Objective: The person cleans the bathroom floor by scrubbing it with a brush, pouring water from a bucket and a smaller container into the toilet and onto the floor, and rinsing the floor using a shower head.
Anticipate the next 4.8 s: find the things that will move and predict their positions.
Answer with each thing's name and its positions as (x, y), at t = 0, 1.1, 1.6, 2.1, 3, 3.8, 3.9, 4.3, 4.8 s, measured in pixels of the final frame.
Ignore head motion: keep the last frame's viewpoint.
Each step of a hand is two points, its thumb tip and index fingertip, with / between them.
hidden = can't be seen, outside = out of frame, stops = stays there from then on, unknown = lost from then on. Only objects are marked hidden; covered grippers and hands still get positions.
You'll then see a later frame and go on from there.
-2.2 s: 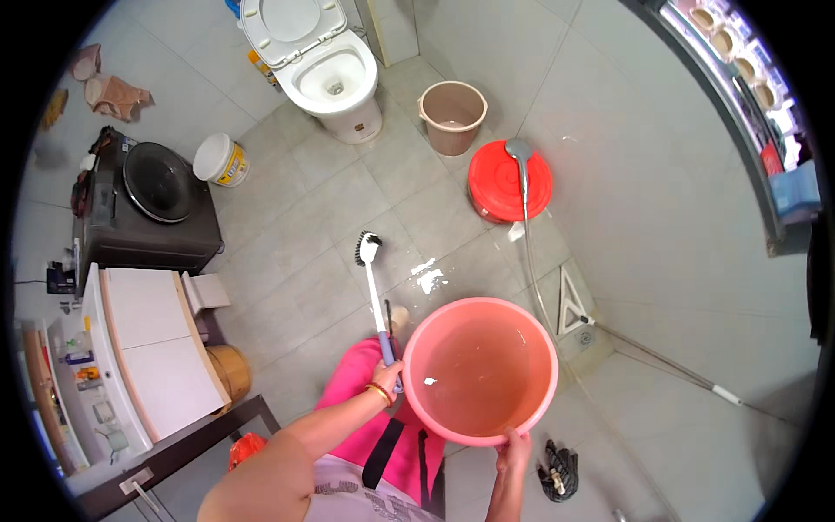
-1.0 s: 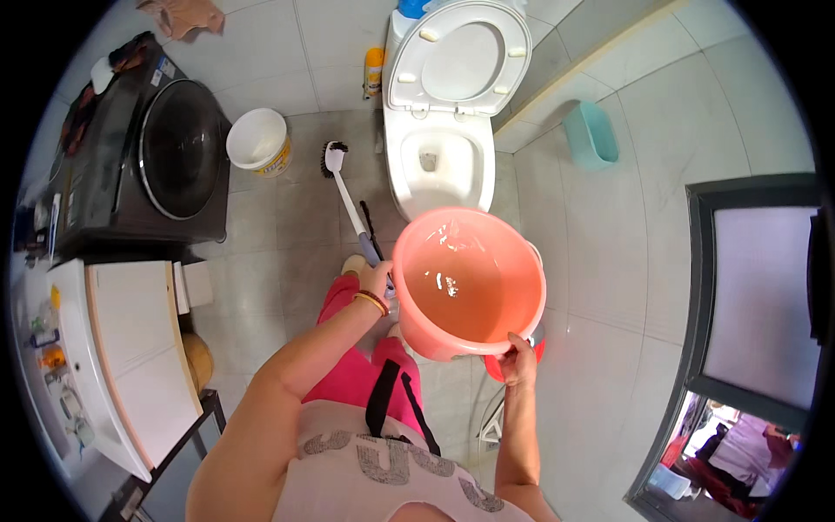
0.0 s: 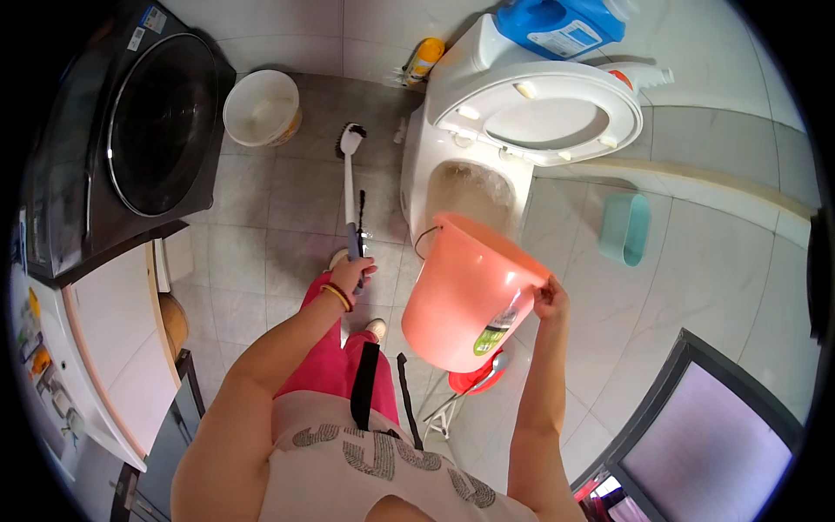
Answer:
pink plastic bucket: (470, 292) (476, 310) (478, 309) (500, 283) (457, 333) (341, 229) (335, 197) (336, 132) (342, 120)
white long-handled scrub brush: (350, 196) (304, 211) (294, 214) (266, 226) (239, 291) (196, 295) (194, 291) (203, 286) (222, 271)
thin black brush: (361, 222) (312, 236) (304, 237) (279, 248) (248, 313) (201, 321) (199, 317) (204, 312) (219, 303)
left hand: (369, 256)/(370, 258) (318, 270)/(313, 272) (310, 269)/(306, 272) (288, 279)/(284, 282) (252, 342)/(247, 341) (201, 353)/(198, 352) (198, 350)/(194, 350) (202, 348)/(198, 349) (211, 336)/(207, 336)
right hand: (551, 274)/(548, 274) (537, 356)/(533, 347) (541, 277)/(538, 276) (550, 211)/(550, 214) (488, 370)/(480, 373) (370, 274)/(371, 267) (361, 244)/(362, 239) (343, 168)/(345, 170) (334, 156)/(330, 162)

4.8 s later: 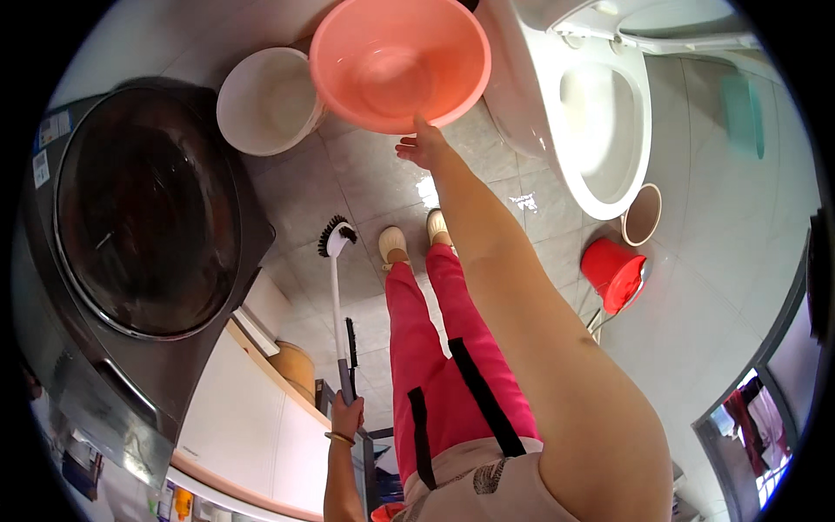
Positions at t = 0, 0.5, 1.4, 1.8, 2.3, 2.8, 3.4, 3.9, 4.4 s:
pink plastic bucket: (399, 63) (385, 75) stops
white long-handled scrub brush: (338, 313) (359, 288) (411, 287) (448, 292) (417, 308) (411, 309) (396, 315) (369, 353) (418, 345)
thin black brush: (352, 352) (362, 334) (401, 327) (443, 328) (413, 345) (410, 341) (396, 345) (376, 377) (411, 374)
small beige bucket: (639, 215) (639, 215) (639, 215) (639, 215) (634, 210) (631, 215) (484, 220) (369, 187) (369, 187)
left hand: (362, 396)/(356, 397) (363, 386)/(355, 385) (387, 375)/(374, 369) (438, 377)/(430, 375) (409, 387)/(404, 384) (408, 383)/(404, 381) (397, 388)/(392, 387) (381, 405)/(376, 408) (397, 411)/(390, 410)
right hand: (416, 109)/(412, 120) (468, 252)/(470, 253) (612, 268)/(600, 268) (632, 235)/(619, 236) (619, 228)/(609, 225) (612, 231)/(609, 228) (483, 257)/(482, 261) (436, 262)/(430, 253) (498, 342)/(491, 341)

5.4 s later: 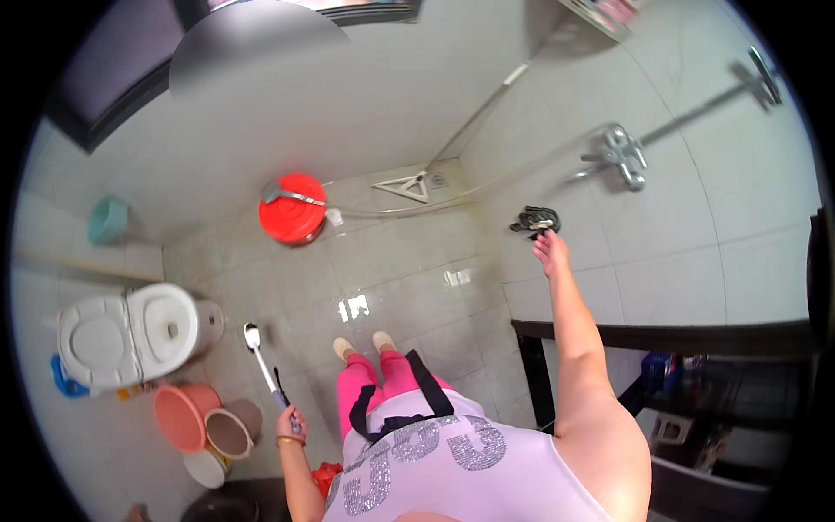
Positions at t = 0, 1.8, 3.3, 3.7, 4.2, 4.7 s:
white long-handled scrub brush: (266, 373) (265, 314) (281, 315) (271, 297) (254, 289) (223, 250)
thin black brush: (279, 384) (282, 318) (293, 313) (285, 297) (264, 286) (241, 248)
chrome shower head: (273, 193) (273, 193) (239, 183) (220, 185) (243, 201) (223, 225)
left hand: (293, 402)/(292, 408) (299, 332)/(300, 337) (308, 325)/(309, 331) (301, 308)/(304, 312) (277, 292)/(279, 293) (253, 250)/(258, 250)
right hand: (549, 227)/(545, 229) (466, 149)/(465, 156) (263, 200)/(265, 196) (235, 219)/(234, 214) (256, 232)/(257, 228) (240, 245)/(242, 241)

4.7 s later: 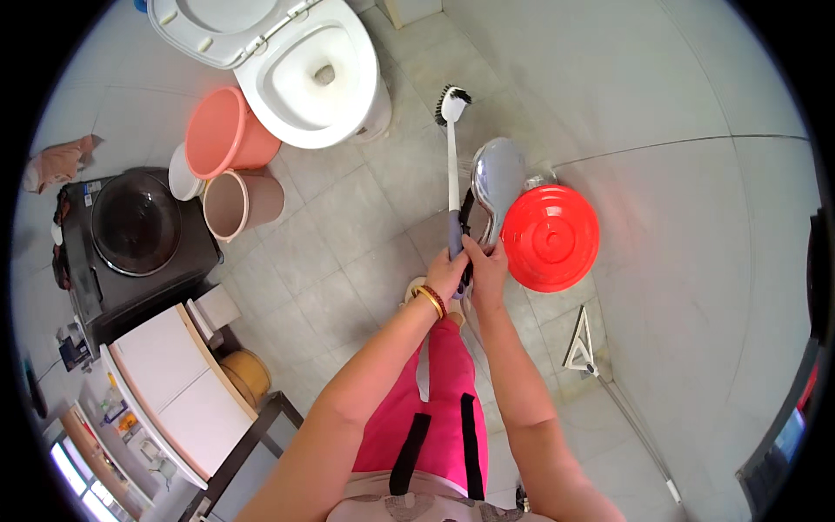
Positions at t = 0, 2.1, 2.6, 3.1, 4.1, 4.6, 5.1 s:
white long-handled scrub brush: (453, 176) (423, 86) (396, 167) (382, 176) (413, 46) (421, 29) (444, 68)
thin black brush: (466, 224) (517, 158) (509, 171) (489, 161) (535, 103) (535, 85) (542, 112)
chrome shower head: (497, 176) (532, 116) (519, 125) (498, 111) (525, 47) (532, 47) (548, 84)
left hand: (467, 247)/(469, 247) (403, 124)/(398, 140) (389, 200)/(386, 220) (373, 220)/(373, 228) (412, 79)/(406, 77) (409, 54)/(405, 58) (418, 79)/(414, 73)
right hand: (470, 235)/(478, 230) (502, 157)/(509, 155) (498, 172)/(505, 170) (484, 159)/(490, 157) (511, 107)/(520, 103) (505, 89)/(515, 85) (515, 114)/(525, 111)

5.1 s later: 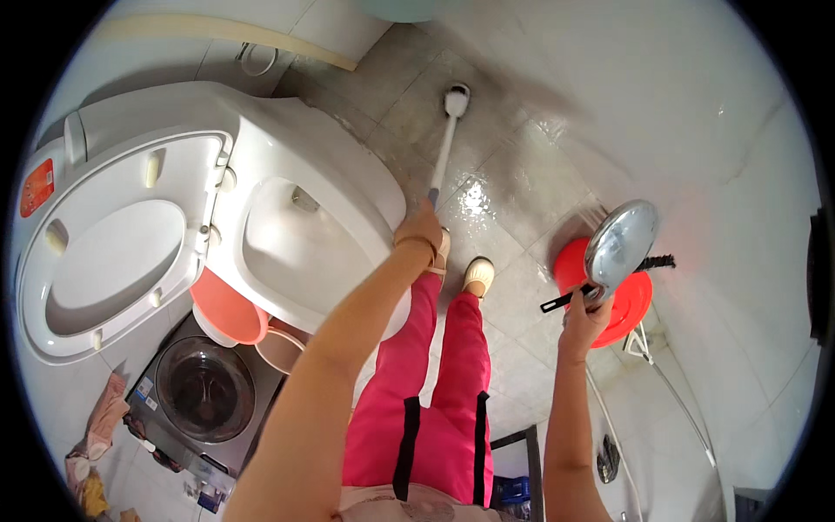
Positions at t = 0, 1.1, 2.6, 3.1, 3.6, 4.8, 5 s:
white long-handled scrub brush: (444, 150) (420, 111) (248, 103) (293, 106) (310, 92) (289, 98) (287, 109)
thin black brush: (608, 283) (611, 284) (624, 291) (613, 301) (626, 300) (600, 319) (602, 313)
chrome shower head: (620, 245) (619, 244) (675, 331) (649, 333) (654, 328) (659, 333) (662, 319)
left hand: (417, 188)/(405, 173) (438, 174)/(443, 181) (345, 158)/(341, 159) (318, 128)/(316, 137) (333, 111)/(334, 122) (273, 136)/(266, 132) (257, 125)/(245, 130)
right hand: (575, 288)/(587, 281) (580, 288)/(589, 284) (589, 313)/(609, 308) (572, 313)/(579, 309) (580, 310)/(595, 305) (569, 329)/(593, 322) (573, 325)/(597, 318)

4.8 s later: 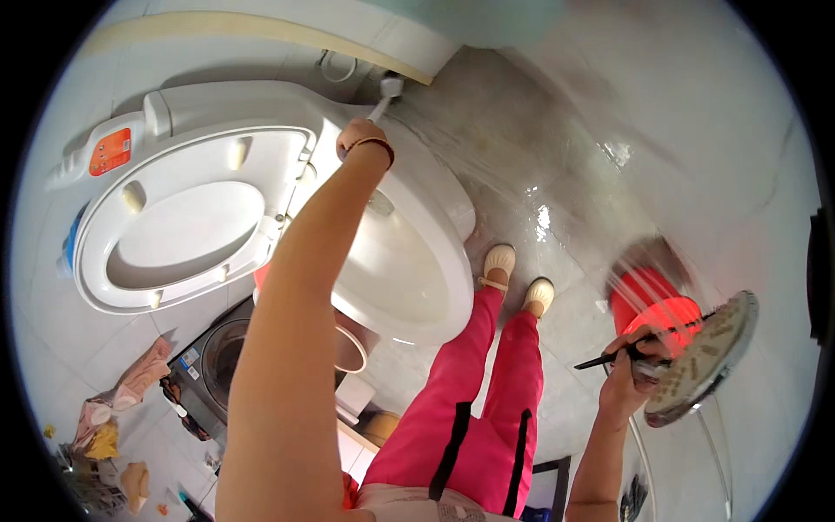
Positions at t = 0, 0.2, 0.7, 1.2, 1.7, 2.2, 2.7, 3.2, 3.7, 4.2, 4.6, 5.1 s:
white long-handled scrub brush: (380, 108) (379, 118) (434, 168) (480, 196) (542, 266) (550, 264) (627, 251) (627, 267) (598, 241) (568, 212) (571, 213) (584, 213)
thin black brush: (648, 341) (651, 335) (653, 324) (616, 305) (632, 327) (643, 360) (669, 388) (655, 412) (667, 422) (655, 403) (646, 389) (653, 380)
chrome shower head: (701, 359) (705, 346) (654, 311) (616, 261) (626, 291) (660, 325) (705, 376) (680, 397) (700, 431) (690, 407) (685, 389) (691, 381)
left hand: (364, 141)/(357, 137) (350, 129)/(338, 132) (387, 162)/(385, 156) (462, 215)/(449, 208) (507, 319)/(507, 292) (507, 300)/(510, 278) (629, 298)/(622, 298) (614, 275)/(610, 284) (597, 258)/(591, 267) (580, 238)/(576, 244) (583, 237)/(581, 240) (589, 241)/(587, 240)
right hand: (619, 348)/(642, 342) (624, 346)/(646, 340) (618, 344)/(631, 331) (588, 316)/(601, 302) (600, 342)/(611, 331) (615, 358)/(626, 353) (651, 374)/(662, 377) (637, 402)/(645, 404) (649, 415)/(663, 417) (637, 399)/(648, 399) (627, 387)/(639, 384) (634, 378)/(644, 376)

